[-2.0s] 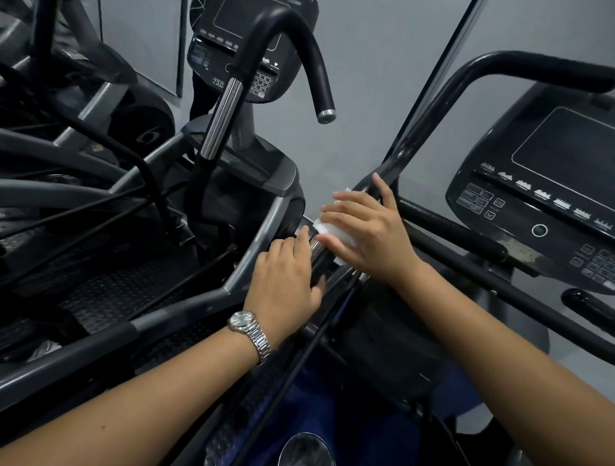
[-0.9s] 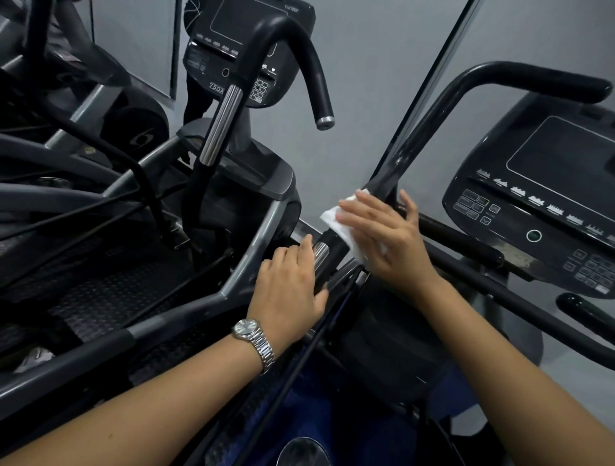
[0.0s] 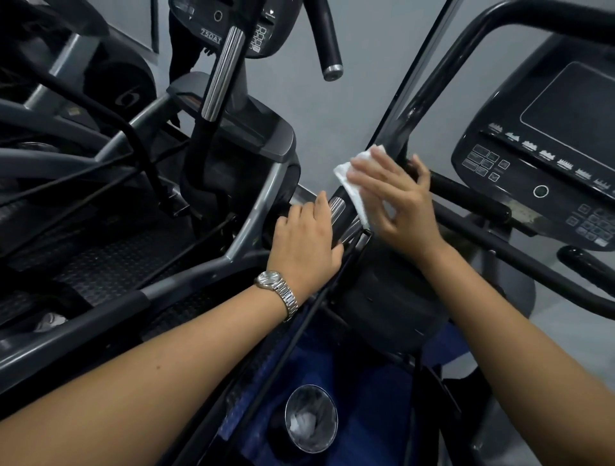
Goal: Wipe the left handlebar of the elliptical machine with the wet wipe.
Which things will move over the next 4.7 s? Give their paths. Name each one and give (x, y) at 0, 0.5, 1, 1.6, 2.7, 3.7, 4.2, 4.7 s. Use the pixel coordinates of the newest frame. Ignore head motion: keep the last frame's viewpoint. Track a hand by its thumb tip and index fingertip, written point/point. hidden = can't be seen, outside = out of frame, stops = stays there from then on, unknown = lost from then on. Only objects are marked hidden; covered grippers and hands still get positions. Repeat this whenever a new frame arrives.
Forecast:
white wet wipe: (358, 180) (367, 161) (393, 150) (388, 148) (392, 141) (401, 131) (406, 129) (406, 118)
left hand: (341, 239)/(319, 189) (343, 239)/(320, 185) (383, 197)/(350, 131) (380, 183)/(348, 125) (377, 184)/(352, 130) (379, 184)/(352, 128) (384, 180)/(362, 124) (409, 147)/(402, 101)
right hand: (367, 191)/(352, 175) (367, 160)/(367, 144) (396, 152)/(395, 133) (398, 147)/(388, 135) (400, 121)/(375, 138) (402, 132)/(399, 112) (410, 132)/(408, 113) (411, 125)/(404, 111)

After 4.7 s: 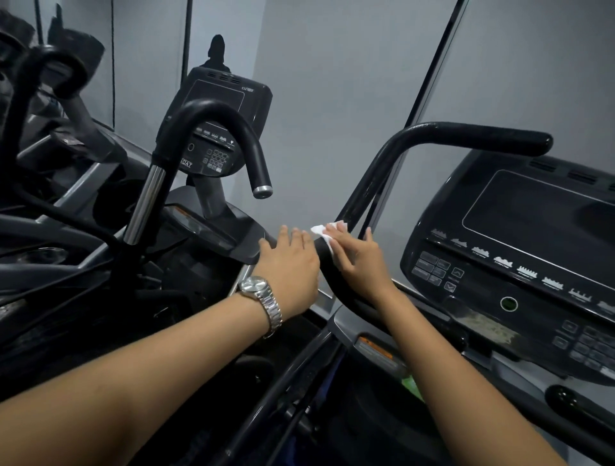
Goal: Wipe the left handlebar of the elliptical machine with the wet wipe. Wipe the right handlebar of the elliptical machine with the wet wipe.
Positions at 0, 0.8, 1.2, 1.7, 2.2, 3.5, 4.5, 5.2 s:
white wet wipe: (326, 233) (347, 225) (351, 247) (355, 238) (360, 224) (377, 180) (390, 154) (395, 154)
left hand: (319, 269)/(307, 222) (336, 230)/(341, 236) (332, 225)/(337, 228) (339, 218)/(342, 218) (342, 213)/(343, 214) (372, 189)/(370, 171) (368, 179)/(388, 140) (378, 174)/(392, 144)
right hand: (331, 242)/(324, 227) (345, 240)/(333, 228) (372, 283)/(375, 269) (383, 298)/(382, 296) (383, 297)/(383, 296) (382, 295)/(384, 299) (533, 172)/(548, 145) (535, 170)/(546, 144)

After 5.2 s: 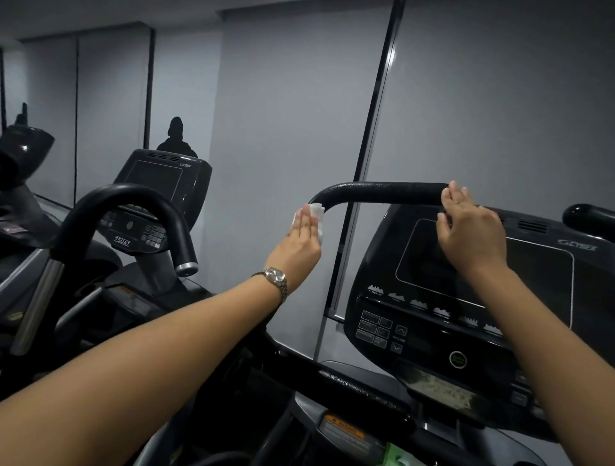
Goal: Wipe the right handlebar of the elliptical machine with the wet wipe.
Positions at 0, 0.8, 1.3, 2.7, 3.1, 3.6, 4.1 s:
white wet wipe: (312, 217) (308, 223) (316, 203) (346, 190) (332, 195) (349, 184) (346, 191)
left hand: (299, 238)/(307, 208) (288, 261)/(294, 247) (304, 226)/(312, 190) (334, 193)/(347, 176) (321, 198)/(333, 182) (331, 186)/(340, 193) (336, 194)/(346, 181)

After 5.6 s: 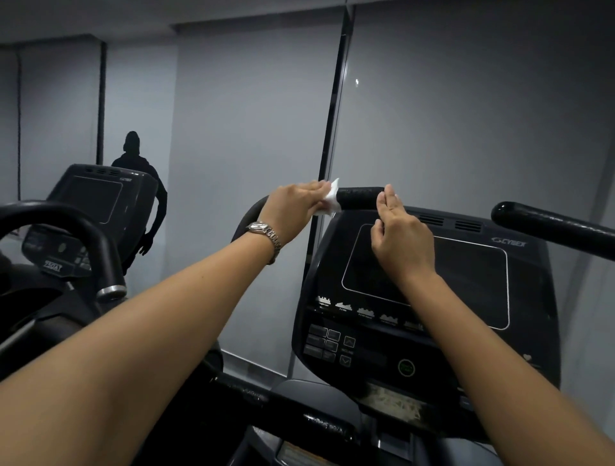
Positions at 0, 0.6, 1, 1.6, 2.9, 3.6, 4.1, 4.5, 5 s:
white wet wipe: (330, 197) (324, 196) (349, 198) (347, 196) (367, 198) (375, 198) (387, 196) (368, 255) (349, 352)
left hand: (323, 206)/(331, 189) (320, 198)/(322, 183) (345, 196)/(345, 192) (343, 204)/(346, 183) (359, 206)/(369, 176) (366, 213)/(370, 185) (368, 208)/(391, 188) (356, 253)/(370, 252) (343, 331)/(361, 337)
right hand: (381, 225)/(382, 197) (383, 220)/(383, 192) (383, 221)/(382, 193) (384, 220)/(383, 194) (404, 216)/(398, 192) (438, 229)/(432, 207) (431, 234)/(424, 212) (399, 257)/(384, 272) (346, 318)/(345, 326)

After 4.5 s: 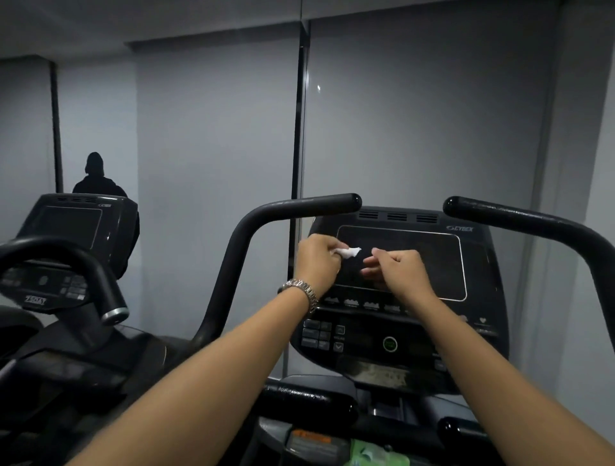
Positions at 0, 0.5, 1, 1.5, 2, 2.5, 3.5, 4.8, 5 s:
white wet wipe: (348, 253) (341, 334) (297, 402) (285, 369) (232, 389) (221, 385) (237, 387) (263, 397) (258, 392)
left hand: (337, 252)/(349, 250) (335, 317)/(350, 320) (290, 384)/(280, 383) (167, 404)/(187, 366) (159, 395)/(184, 370) (158, 397)/(179, 381) (156, 396)/(180, 383) (158, 400)/(184, 379) (162, 398)/(187, 361)
right hand: (373, 251)/(363, 265) (336, 307)/(335, 313) (286, 394)/(287, 386) (292, 377)/(283, 369) (234, 407)/(236, 395) (227, 402)/(219, 397) (249, 405)/(234, 398) (280, 423)/(260, 416) (274, 414)/(255, 408)

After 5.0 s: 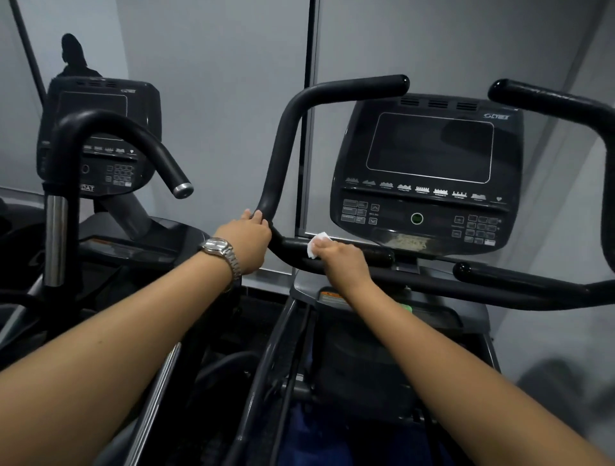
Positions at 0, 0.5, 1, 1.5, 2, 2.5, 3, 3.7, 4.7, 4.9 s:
white wet wipe: (317, 245) (363, 250) (351, 251) (374, 253) (372, 254) (379, 259) (362, 248) (336, 245) (436, 385) (465, 423)
left hand: (252, 241)/(262, 219) (291, 261)/(303, 224) (300, 275)/(304, 235) (295, 277)/(301, 237) (297, 277)/(301, 238) (299, 277)/(301, 236) (299, 276)/(302, 237) (293, 259)/(299, 223) (436, 369)/(423, 359) (465, 397)/(454, 383)
right hand: (330, 259)/(315, 256) (380, 272)/(362, 265) (368, 280)/(347, 262) (398, 277)/(373, 258) (393, 280)/(368, 261) (400, 270)/(380, 265) (380, 270)/(361, 257) (349, 259)/(332, 256) (442, 365)/(437, 367) (478, 399)/(477, 409)

